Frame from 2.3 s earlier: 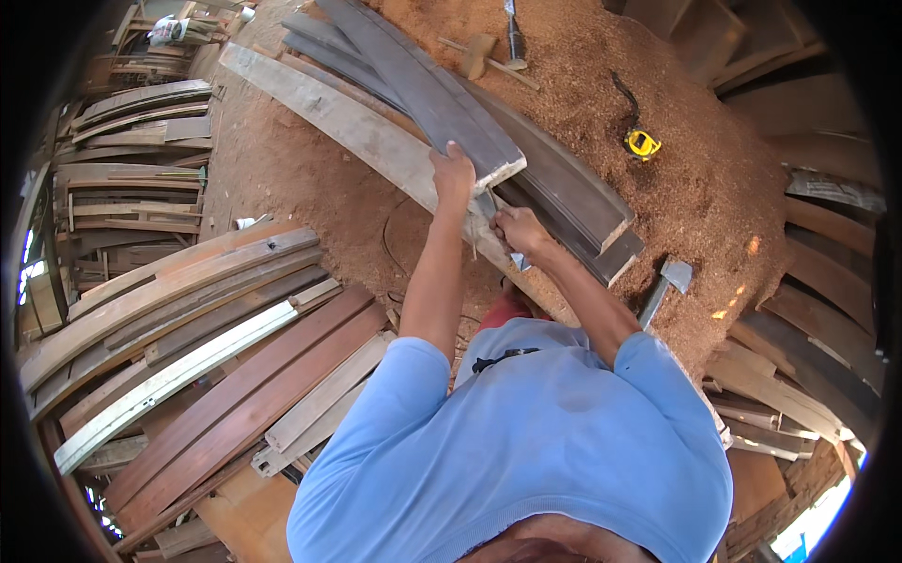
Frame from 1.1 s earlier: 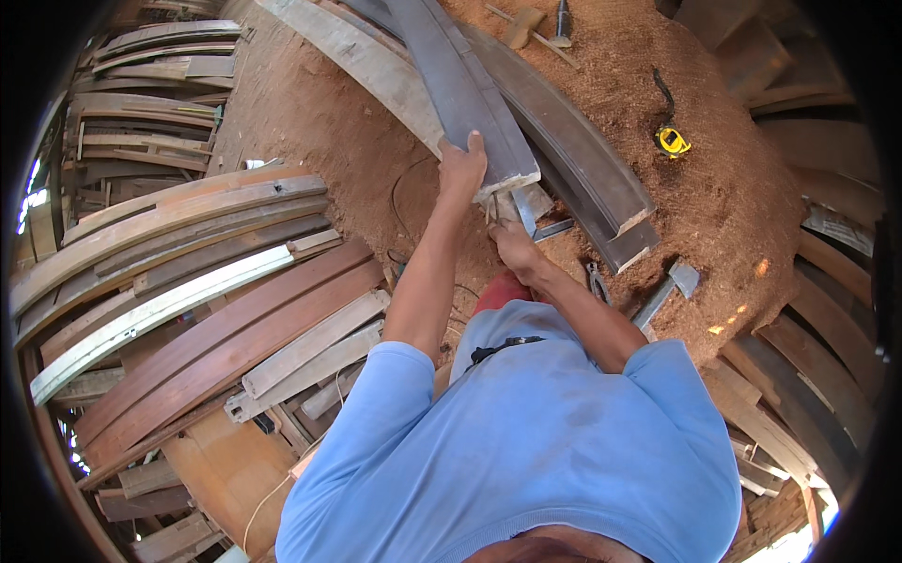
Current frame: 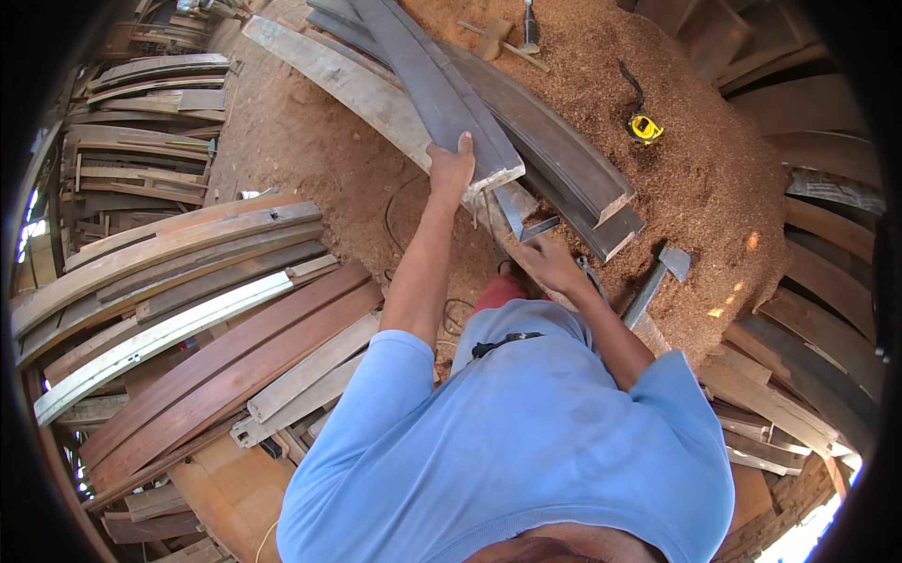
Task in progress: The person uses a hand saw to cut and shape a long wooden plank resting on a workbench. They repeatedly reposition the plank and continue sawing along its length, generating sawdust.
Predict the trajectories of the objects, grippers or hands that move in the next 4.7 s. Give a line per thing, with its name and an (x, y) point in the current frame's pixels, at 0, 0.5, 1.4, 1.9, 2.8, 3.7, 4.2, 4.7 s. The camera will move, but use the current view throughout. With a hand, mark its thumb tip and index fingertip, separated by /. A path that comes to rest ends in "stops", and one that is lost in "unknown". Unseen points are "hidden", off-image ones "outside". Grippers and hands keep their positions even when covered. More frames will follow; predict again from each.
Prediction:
long dark grey wooden plank: (440, 87) (432, 75) (418, 66) (422, 70) (433, 77) (431, 75) (429, 60) (419, 62)
hatchet with dark handle: (657, 281) (655, 279) (610, 330) (534, 349) (431, 296) (441, 292) (355, 413) (477, 285)
left hand: (467, 135)/(435, 147) (469, 134)/(437, 145) (527, 158)/(525, 131) (534, 154)/(536, 139) (529, 160)/(539, 154) (529, 156)/(537, 150) (539, 142)/(546, 137) (535, 142)/(542, 138)
right hand: (525, 249)/(530, 253) (635, 286)/(654, 290) (630, 317)/(620, 318) (555, 344)/(552, 333) (477, 303)/(466, 301) (475, 306)/(463, 306) (385, 386)/(429, 406) (495, 273)/(512, 280)

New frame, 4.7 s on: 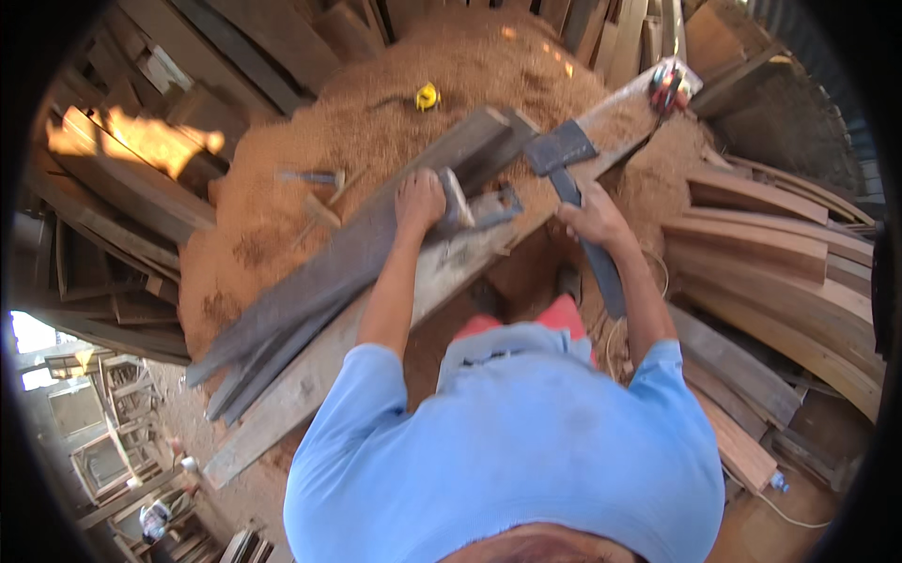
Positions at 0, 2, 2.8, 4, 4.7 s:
hatchet with dark handle: (575, 200) (573, 285) (528, 194) (568, 214) (615, 184)
left hand: (435, 181)/(430, 180) (438, 185)/(432, 183) (434, 189)/(428, 188) (418, 186)/(412, 185) (417, 195)/(408, 195)
right hand: (561, 204)/(565, 194) (571, 254)/(577, 266) (545, 213)/(550, 198) (551, 203)/(554, 208) (598, 168)/(598, 178)

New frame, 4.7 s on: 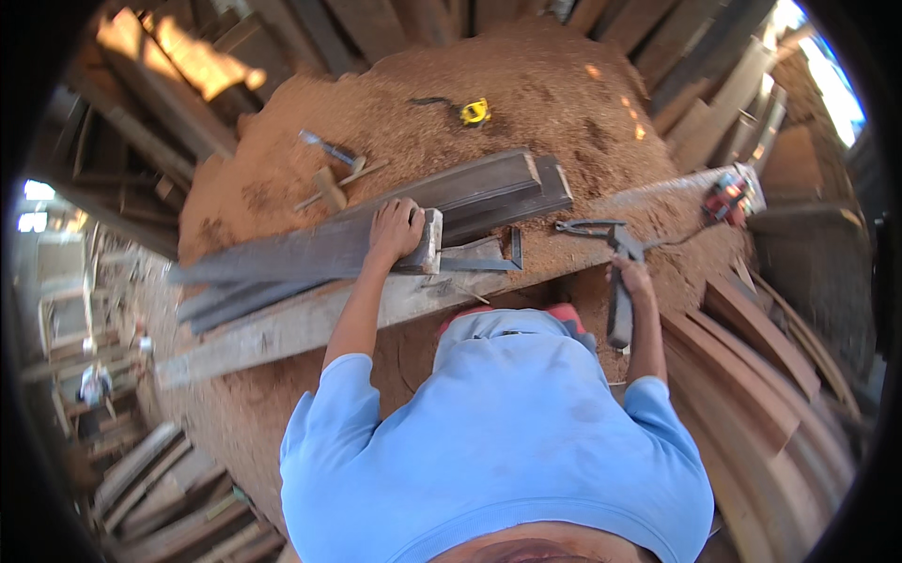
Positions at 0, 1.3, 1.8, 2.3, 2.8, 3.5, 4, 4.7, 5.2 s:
long dark grey wooden plank: (310, 253) (326, 254) (324, 253) (324, 253) (331, 245) (341, 242) (353, 247) stops
hatchet with dark handle: (623, 274) (610, 178) stops
long metal pincers: (585, 228) (578, 227) (578, 236) (564, 239) (489, 239) (476, 240) (476, 244) stops
left hand: (419, 215)/(412, 209) (438, 248)/(435, 248) (458, 239)/(446, 239) (433, 295)/(436, 294) (381, 274)/(378, 292) (383, 276)/(380, 282) (432, 293)/(431, 269) (477, 275)/(470, 272) (476, 273)/(472, 267)
right hand: (614, 252)/(610, 261) (603, 232)/(604, 218) (595, 252)/(594, 241) (583, 248)/(561, 245) (525, 243)/(499, 252) (512, 257)/(491, 263) (513, 263)/(493, 271) (506, 258)/(496, 266) (522, 256)/(512, 271)

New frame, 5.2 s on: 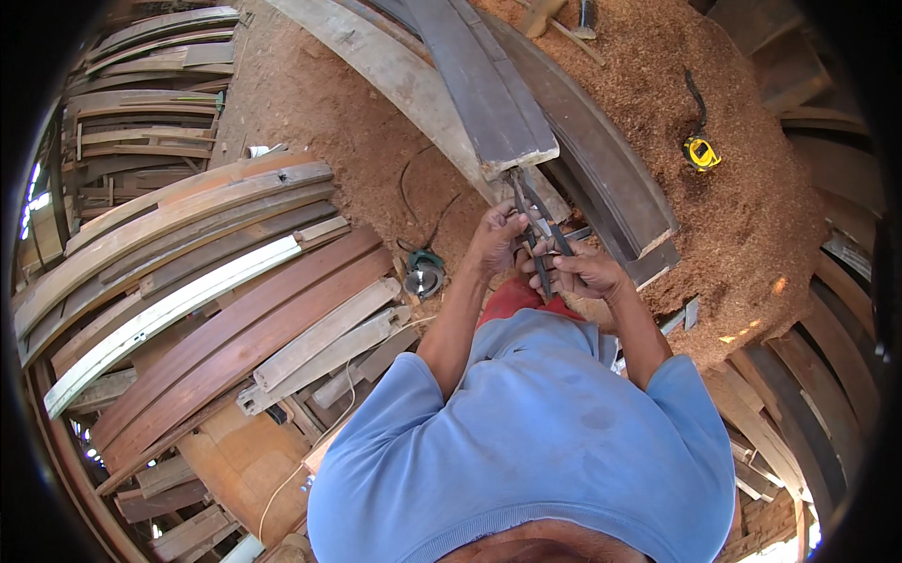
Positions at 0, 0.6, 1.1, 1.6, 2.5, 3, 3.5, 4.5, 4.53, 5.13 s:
long metal pincers: (536, 222) (518, 225) (498, 229) (492, 229) (523, 225) (520, 226) (515, 228) (491, 227) (491, 226) (517, 223)
left hand: (523, 213)/(529, 204) (480, 107)/(483, 113) (475, 106)/(476, 111) (474, 109)/(474, 111) (519, 233)/(518, 227) (418, 149)/(453, 162) (464, 92)/(469, 106) (472, 90)/(470, 102) (472, 90)/(470, 101) (453, 127)/(489, 133)
right hand: (557, 259)/(539, 252) (523, 274)/(504, 267) (500, 282)/(475, 272) (491, 283)/(471, 271) (545, 266)/(520, 244) (534, 272)/(511, 262) (528, 262)/(510, 259) (487, 279)/(467, 262) (487, 279)/(466, 262) (523, 267)/(505, 245)

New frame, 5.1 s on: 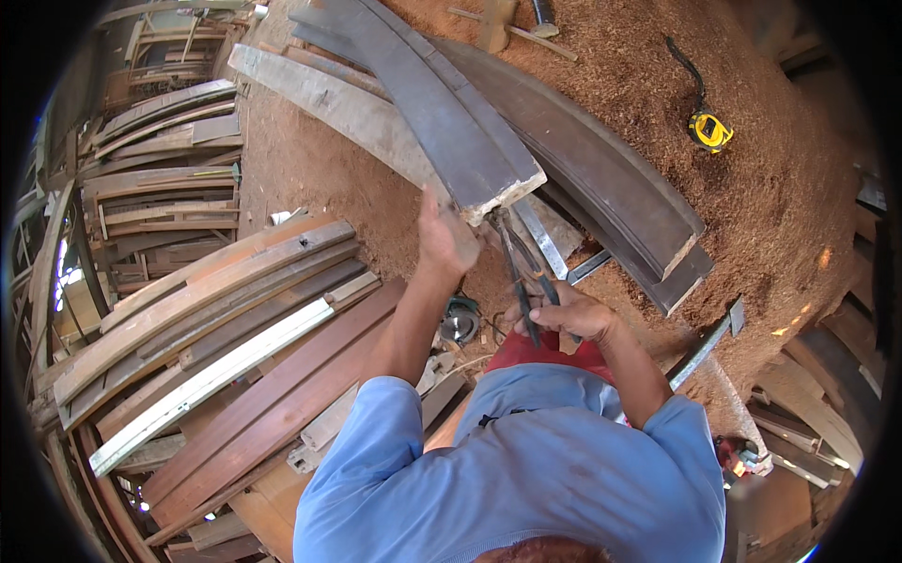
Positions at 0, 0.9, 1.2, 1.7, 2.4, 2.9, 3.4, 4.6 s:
long dark grey wooden plank: (440, 106) (446, 101) (446, 101) (446, 101) (446, 101) (471, 118) (473, 123) (437, 91)
long metal pincers: (520, 267) (534, 259) (531, 263) (524, 269) (533, 268) (495, 279) (490, 275) (541, 258)
left hand: (429, 177)/(472, 172) (533, 260)/(538, 246) (524, 262)/(533, 252) (518, 264)/(535, 261) (470, 238)/(485, 239) (445, 145)/(459, 155) (442, 142)/(450, 143) (449, 142)/(435, 148)
right hand: (533, 316)/(514, 292) (553, 298)/(559, 292) (564, 307)/(563, 313) (555, 320)/(537, 314) (549, 303)/(540, 309) (497, 334)/(479, 332) (490, 327)/(470, 328) (554, 299)/(566, 312)

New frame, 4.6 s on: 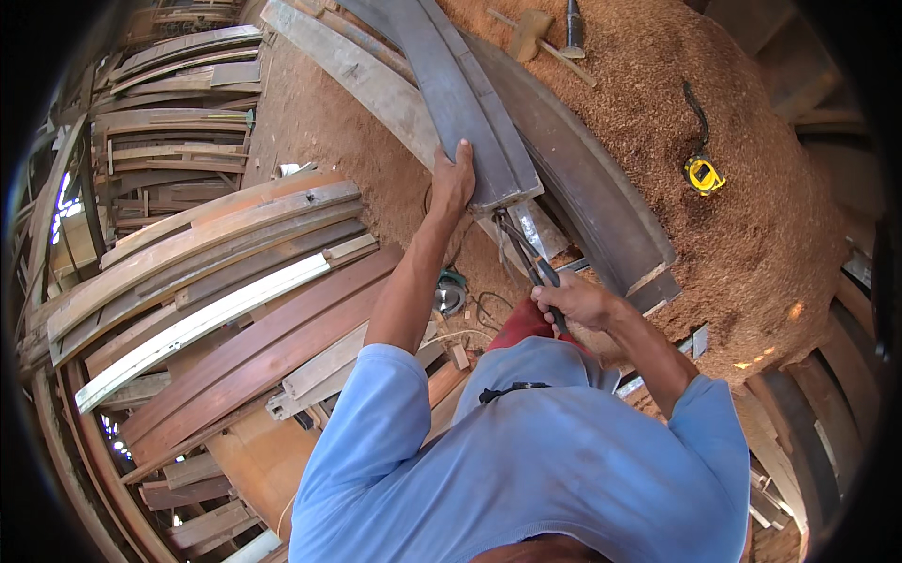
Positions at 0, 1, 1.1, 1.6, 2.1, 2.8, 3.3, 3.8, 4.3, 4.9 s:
long dark grey wooden plank: (465, 99) (469, 103) (467, 104) (467, 109) (468, 106) (473, 105) (477, 108) (419, 142) (427, 148) (434, 142)
long metal pincers: (528, 258) (523, 259) (524, 260) (526, 267) (527, 264) (534, 260) (533, 260) (481, 294) (479, 289) (503, 271)
left hand: (466, 142)/(454, 141) (463, 143)/(450, 145) (462, 142)/(452, 147) (464, 139)/(449, 145) (463, 136)/(449, 146) (468, 135)/(454, 142) (472, 132)/(458, 141) (423, 170)/(420, 173) (429, 159)/(426, 163) unknown
right hand: (532, 294)/(541, 308) (532, 300)/(524, 293) (534, 297)/(524, 290) (538, 309)/(525, 297) (537, 305)/(528, 292) (546, 306)/(533, 290) (543, 307)/(528, 291) (488, 335)/(485, 324) (489, 333)/(484, 317) (522, 320)/(516, 310)

